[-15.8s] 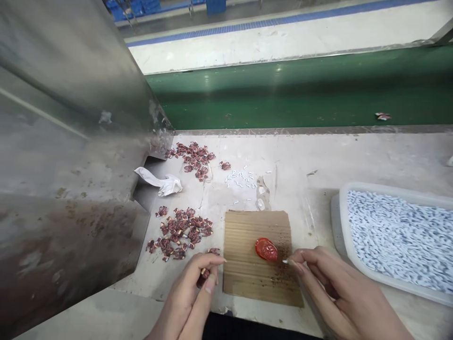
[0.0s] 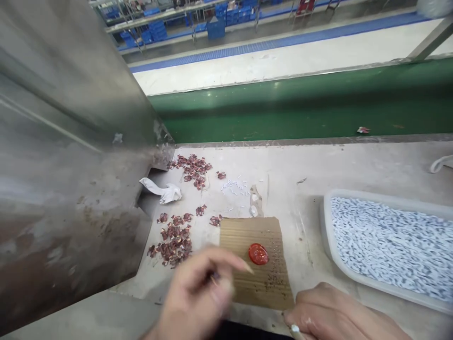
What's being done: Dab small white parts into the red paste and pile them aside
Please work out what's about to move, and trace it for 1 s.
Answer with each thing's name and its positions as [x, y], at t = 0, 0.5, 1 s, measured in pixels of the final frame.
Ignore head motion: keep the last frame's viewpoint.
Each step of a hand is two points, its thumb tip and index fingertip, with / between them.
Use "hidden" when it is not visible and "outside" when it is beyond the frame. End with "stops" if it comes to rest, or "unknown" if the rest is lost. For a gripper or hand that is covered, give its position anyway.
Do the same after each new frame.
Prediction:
handful of small dark red pieces: [214, 278] [224, 324] [198, 267]
left hand: [222, 267]/[233, 261] outside [200, 267]/[214, 267]

